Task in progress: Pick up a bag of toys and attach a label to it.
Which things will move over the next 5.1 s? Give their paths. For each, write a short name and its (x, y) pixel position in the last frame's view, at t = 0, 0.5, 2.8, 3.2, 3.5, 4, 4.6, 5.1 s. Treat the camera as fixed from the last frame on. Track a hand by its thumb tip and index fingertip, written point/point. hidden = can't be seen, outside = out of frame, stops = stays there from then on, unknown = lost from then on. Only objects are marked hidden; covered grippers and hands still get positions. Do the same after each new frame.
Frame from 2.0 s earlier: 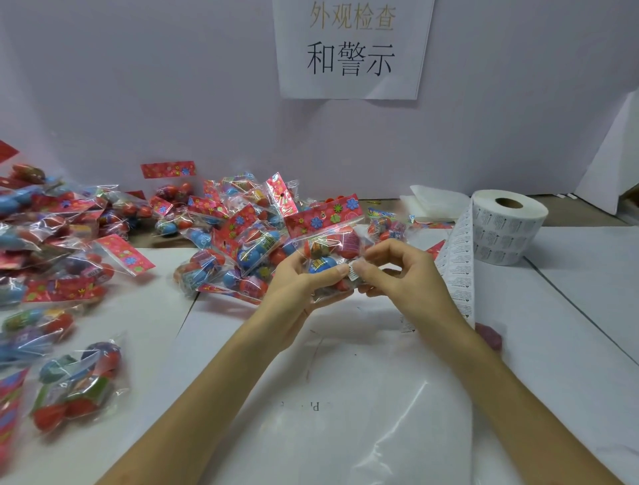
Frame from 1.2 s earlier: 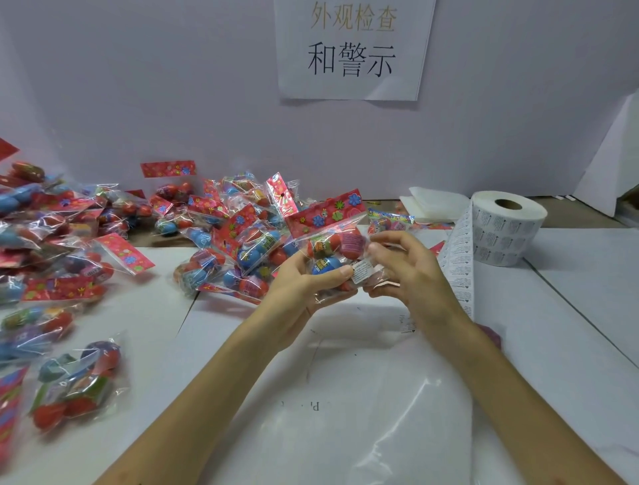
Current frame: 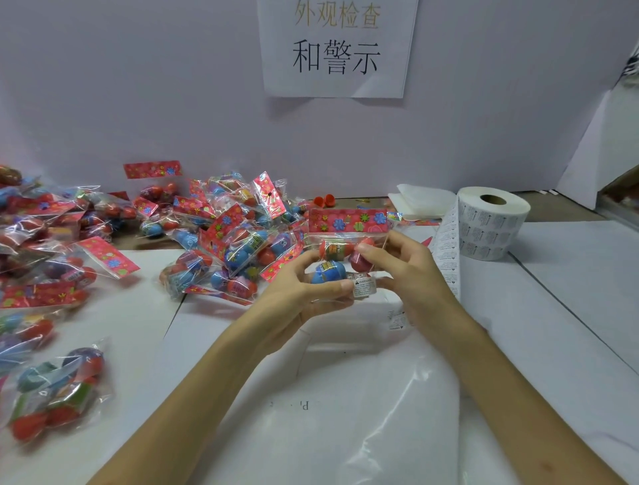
clear bag of toy eggs with red header: (344, 252) (330, 242) outside hidden hidden hidden hidden hidden
clear bag of toy eggs with red header: (241, 246) (241, 246) (241, 246) (241, 246) (241, 246) (240, 241) (314, 225) (332, 260)
small white label: (363, 286) (345, 273) hidden hidden hidden hidden hidden hidden
left hand: (352, 287)/(344, 255) (334, 276)/(324, 247) unknown
right hand: (361, 244)/(357, 243) (351, 255)/(352, 234) outside/(621, 173) (437, 193)/(425, 186) (294, 211)/(301, 181) (240, 252)/(254, 222) (333, 257)/(347, 213) (349, 248)/(346, 242)

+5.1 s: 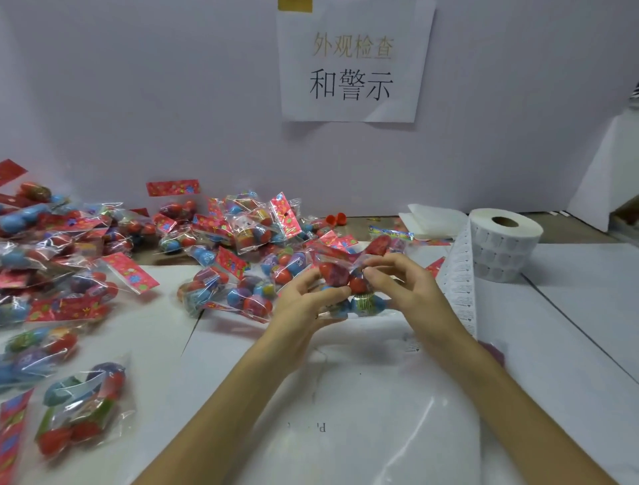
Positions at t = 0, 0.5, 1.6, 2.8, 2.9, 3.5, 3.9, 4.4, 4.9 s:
clear bag of toy eggs with red header: (351, 282) (361, 295) (361, 305) (351, 309) (329, 302) stops
label strip trailing from a roll: (458, 290) (458, 290) (458, 290) (434, 311) (424, 307) (420, 292) (412, 291) (399, 297) (398, 303)
left hand: (351, 292)/(348, 273) (342, 273)/(353, 283) (349, 289)/(349, 285) (328, 284)/(306, 242) (332, 281)/(312, 237) (402, 317)/(371, 274) (378, 331)/(374, 269) (361, 326)/(377, 268) (362, 323)/(383, 270)
right hand: (367, 269)/(362, 263) (367, 282)/(361, 279) (363, 281)/(359, 283) (423, 275)/(453, 243) (415, 275)/(439, 245) (427, 265)/(436, 236) (426, 268)/(418, 239) (400, 294)/(389, 285) (395, 283)/(392, 283)

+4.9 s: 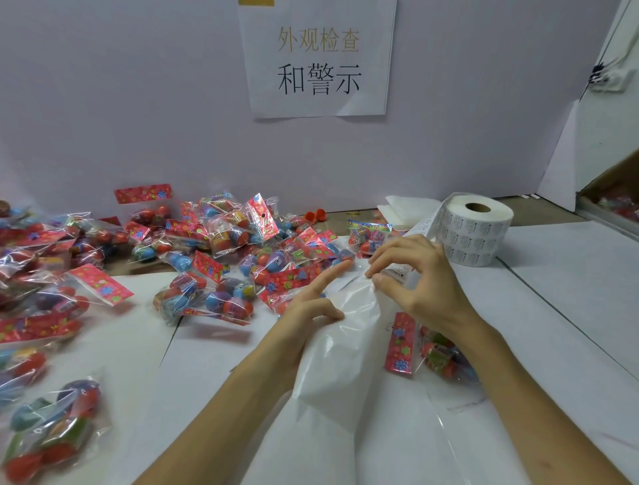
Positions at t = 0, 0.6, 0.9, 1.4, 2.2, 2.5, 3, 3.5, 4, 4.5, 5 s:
clear bag of toy eggs with red header: (290, 296) (290, 296) (290, 296) (290, 296) (290, 296) (302, 308) (320, 305) (315, 267) (286, 267) (285, 270) (282, 271)
label strip trailing from a roll: (367, 295) (399, 309) (434, 287) stops
small white label: (370, 277) (385, 262) (386, 259) (346, 256) (345, 272) (333, 246) (349, 254) (377, 221) (343, 244) (326, 257) (323, 258)
left hand: (341, 317)/(360, 263) (380, 337)/(388, 294) (382, 332)/(410, 324) (332, 274)/(347, 259) (325, 269)/(335, 253) (276, 275)/(283, 258) (307, 284)/(316, 277) (334, 267)/(343, 273) (311, 263)/(314, 263) (314, 264)/(320, 261) (314, 266)/(320, 261)
right hand: (372, 275)/(369, 276) (388, 250)/(386, 254) (385, 251)/(384, 254) (357, 282)/(353, 251) (352, 277)/(349, 272) (340, 295)/(335, 246) (336, 296)/(349, 247) (358, 265)/(377, 222) (379, 239)/(346, 245) (362, 251)/(328, 258) (359, 254)/(325, 256)

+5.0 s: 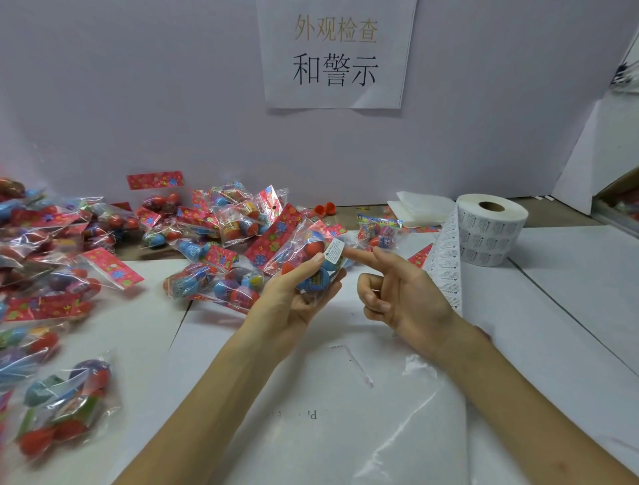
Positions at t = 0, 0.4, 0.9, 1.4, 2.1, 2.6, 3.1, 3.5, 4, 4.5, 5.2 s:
clear bag of toy eggs with red header: (303, 256) (297, 256) (292, 255) (292, 258) (302, 256) (302, 260) (309, 255) (320, 251) (339, 257) (335, 259) (330, 259)
small white label: (334, 250) (331, 251) (325, 253) (321, 255) (332, 259) (332, 266) (330, 265) (339, 264) (356, 283) (353, 282) (351, 272)
left hand: (325, 258)/(331, 253) (325, 259)/(327, 253) (319, 257)/(316, 254) (315, 260)/(312, 260) (324, 260)/(320, 253) (328, 264)/(324, 259) (320, 263)/(319, 262) (329, 260)/(323, 248) (356, 280)/(337, 256) (351, 281)/(336, 256) (346, 272)/(333, 251)
right hand: (372, 248)/(337, 249) (365, 253)/(333, 250) (352, 268)/(330, 248) (338, 294)/(334, 237) (349, 290)/(341, 232) (348, 292)/(328, 245) (350, 285)/(330, 244) (354, 261)/(348, 244) (350, 268)/(351, 268) (360, 264)/(349, 267) (359, 270)/(345, 264)

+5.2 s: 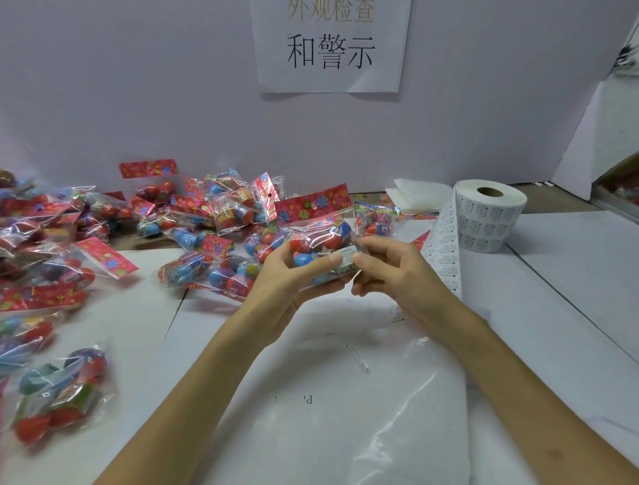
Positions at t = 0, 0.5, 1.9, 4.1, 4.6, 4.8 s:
clear bag of toy eggs with red header: (319, 240) (320, 240) (318, 249) (336, 264) outside hidden
small white label: (346, 259) (344, 261) (343, 265) (339, 300) hidden hidden
right hand: (354, 256)/(340, 251) (350, 256)/(342, 251) (349, 266)/(337, 253) (370, 257)/(368, 250) unknown

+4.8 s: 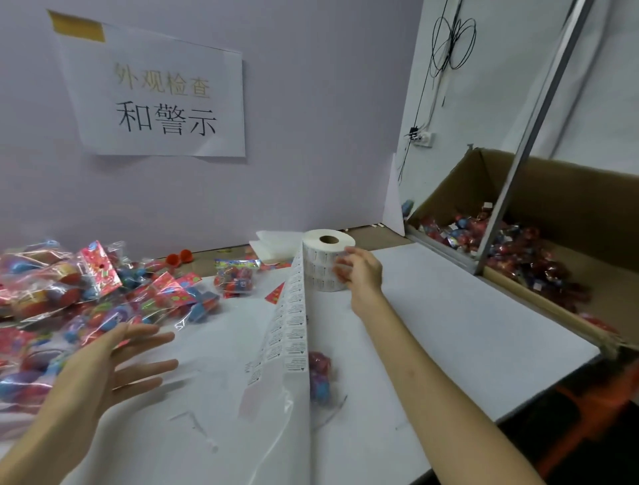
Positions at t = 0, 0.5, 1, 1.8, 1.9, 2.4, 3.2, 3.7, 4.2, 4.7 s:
clear bag of toy eggs with red header: (182, 298) (182, 298) (156, 299) (204, 339) (198, 346) (197, 339) (205, 344) (191, 349) (199, 350) (207, 344)
right hand: (344, 264)/(340, 252) (204, 280)/(195, 282) (134, 308)/(157, 290) (200, 319)/(200, 285) (198, 325)/(200, 293) (183, 331)/(196, 299) (191, 341)/(193, 303) (189, 334)/(196, 301) (198, 338)/(199, 302) (204, 332)/(208, 298)

